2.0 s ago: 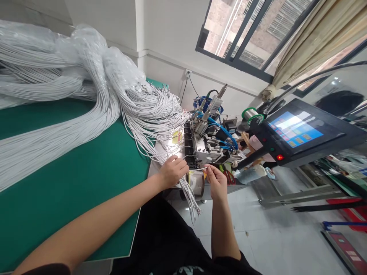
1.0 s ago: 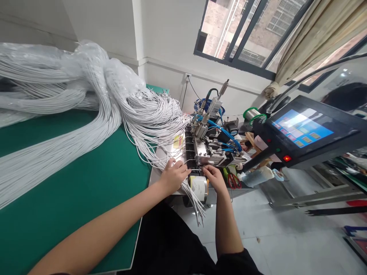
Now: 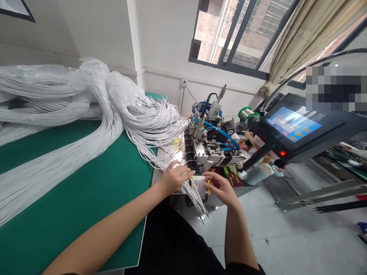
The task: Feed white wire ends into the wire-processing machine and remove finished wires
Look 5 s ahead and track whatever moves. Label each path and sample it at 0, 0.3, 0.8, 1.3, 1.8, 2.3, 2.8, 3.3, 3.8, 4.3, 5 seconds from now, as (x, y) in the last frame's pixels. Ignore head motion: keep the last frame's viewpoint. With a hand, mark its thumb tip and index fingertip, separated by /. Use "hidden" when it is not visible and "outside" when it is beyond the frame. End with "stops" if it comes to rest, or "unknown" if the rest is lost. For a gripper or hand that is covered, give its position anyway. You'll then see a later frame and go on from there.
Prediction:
single white wire: (199, 176) (200, 181) (203, 174) (200, 173) (199, 171) (197, 170) (194, 169) hidden hidden hidden hidden
left hand: (186, 174)/(195, 173) (184, 174)/(198, 172) (191, 178)/(194, 175) (185, 174)/(190, 174) (184, 173)/(192, 171) (182, 173)/(190, 170) (182, 173)/(188, 170) (185, 171)/(190, 167) (186, 175)/(196, 174) (191, 178)/(194, 175) (187, 174)/(190, 174)
right hand: (206, 183)/(203, 178) (207, 184)/(204, 182) (217, 172)/(214, 171) (212, 170)/(208, 169) (205, 170)/(204, 172) (203, 169)/(204, 173) (207, 169)/(207, 175) (202, 199)/(203, 201) (210, 179)/(210, 183) (208, 170)/(206, 170) (206, 170)/(203, 170)

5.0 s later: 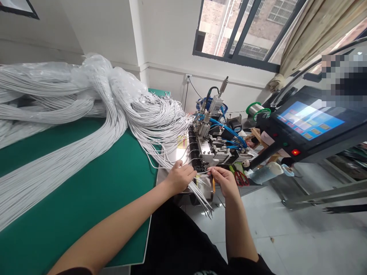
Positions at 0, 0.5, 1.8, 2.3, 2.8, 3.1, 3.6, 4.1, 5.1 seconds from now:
single white wire: hidden hidden (202, 180) (208, 175) (207, 177) (207, 174) (205, 174) (203, 169) hidden
right hand: (212, 169)/(208, 169) (209, 168)/(209, 172) (210, 188)/(204, 180) (218, 180)/(214, 180) (204, 178)/(201, 177) (216, 171)/(214, 172) (216, 170)/(211, 172) (209, 168)/(209, 172) (216, 173)/(216, 180)

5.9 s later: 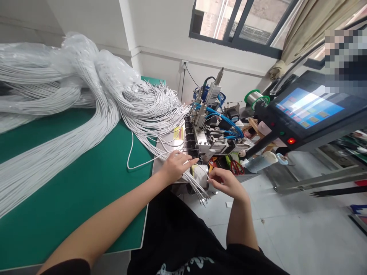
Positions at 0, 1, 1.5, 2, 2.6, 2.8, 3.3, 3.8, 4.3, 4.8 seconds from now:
bunch of white wires: (193, 183) (193, 183) (192, 181) (193, 181) (194, 183) (193, 182) (193, 181) (192, 183) (191, 193) (193, 186)
single white wire: (202, 172) (201, 163) (199, 159) (198, 159) (196, 160) hidden hidden hidden hidden hidden
single white wire: hidden hidden hidden hidden hidden hidden hidden (204, 180) (205, 172) (202, 163)
left hand: (185, 163)/(196, 160) (186, 164)/(191, 165) (184, 164)/(193, 160) (185, 163)/(191, 160) (183, 163)/(189, 161) (184, 163)/(190, 157) (185, 161)/(192, 157) (184, 162)/(194, 160) (196, 178)/(200, 170) (190, 165)/(194, 163)
right hand: (210, 181)/(211, 183) (211, 159)/(208, 161) (206, 158)/(206, 161) (205, 158)/(207, 163) (207, 159)/(208, 165) (216, 163)/(216, 170) (208, 202)/(210, 199) (213, 186)/(214, 189) (215, 166)/(215, 170) (212, 161)/(208, 161)

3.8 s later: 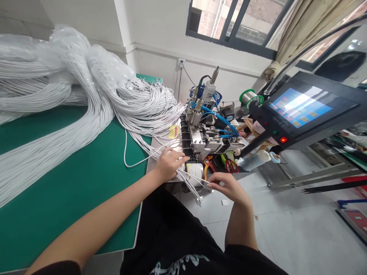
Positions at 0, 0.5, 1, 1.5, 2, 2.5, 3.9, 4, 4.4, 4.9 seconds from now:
bunch of white wires: (187, 182) (185, 191) (188, 184) (188, 181) (188, 180) (188, 180) (186, 190) (185, 187) (186, 183) (186, 183)
single white wire: (198, 179) (200, 170) (197, 162) (195, 158) (193, 158) (191, 156) hidden hidden hidden hidden
single white wire: hidden hidden hidden hidden hidden hidden (200, 167) (198, 164) (195, 161) (194, 159)
left hand: (179, 161)/(189, 158) (191, 176)/(194, 169) (185, 164)/(189, 162) (180, 161)/(189, 159) (179, 163)/(186, 159) (179, 163)/(186, 158) (189, 169)/(190, 167) (188, 167)/(187, 167) (183, 161)/(181, 165) (179, 161)/(187, 159)
right hand: (207, 185)/(208, 187) (209, 165)/(209, 169) (207, 159)/(203, 159) (202, 158)/(202, 160) (199, 156)/(201, 162) (204, 161)/(205, 168) (211, 163)/(210, 164) (210, 160)/(207, 161) (208, 159)/(203, 158) (201, 158)/(201, 161)

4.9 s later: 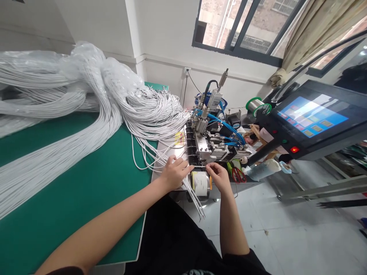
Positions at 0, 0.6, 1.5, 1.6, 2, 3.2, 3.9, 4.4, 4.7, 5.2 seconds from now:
bunch of white wires: (191, 192) (191, 190) (190, 190) (189, 190) (191, 195) (191, 193) (191, 192) (190, 191) (190, 194) (189, 200)
single white wire: hidden hidden hidden hidden (203, 187) (200, 166) (198, 165) (196, 163) hidden hidden
left hand: (185, 169)/(193, 167) (183, 169)/(190, 166) (188, 166)/(194, 161) (188, 166)/(194, 161) (190, 174)/(197, 175) (185, 169)/(193, 166) (186, 169)/(192, 166) (185, 169)/(190, 164) (186, 169)/(195, 164) (188, 171)/(195, 167)
right hand: (207, 167)/(207, 169) (205, 164)/(207, 170) (198, 204)/(198, 201) (197, 204)/(197, 204) (212, 191)/(213, 196) (207, 166)/(207, 169) (205, 164)/(206, 169) (211, 166)/(211, 172) (208, 176)/(206, 180) (190, 190)/(182, 191)

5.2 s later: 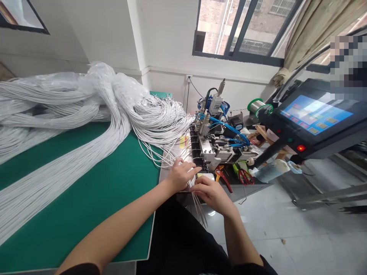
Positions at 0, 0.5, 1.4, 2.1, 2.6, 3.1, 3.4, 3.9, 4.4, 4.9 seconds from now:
single white wire: hidden (203, 178) (209, 173) (207, 170) (203, 168) (202, 168) (200, 165) hidden hidden hidden
left hand: (193, 173)/(200, 169) (198, 178)/(203, 173) (199, 177)/(198, 176) (192, 171)/(199, 168) (190, 171)/(196, 169) (190, 171)/(195, 169) (190, 171)/(194, 168) (192, 171)/(199, 169) (197, 179)/(202, 175) (200, 183)/(202, 178)
right hand: (196, 192)/(189, 192) (200, 187)/(192, 186) (222, 171)/(218, 169) (215, 169)/(212, 169) (210, 166)/(212, 170) (210, 166)/(212, 172) (215, 167)/(216, 175) (199, 193)/(190, 188) (211, 182)/(206, 178) (227, 173)/(225, 172)

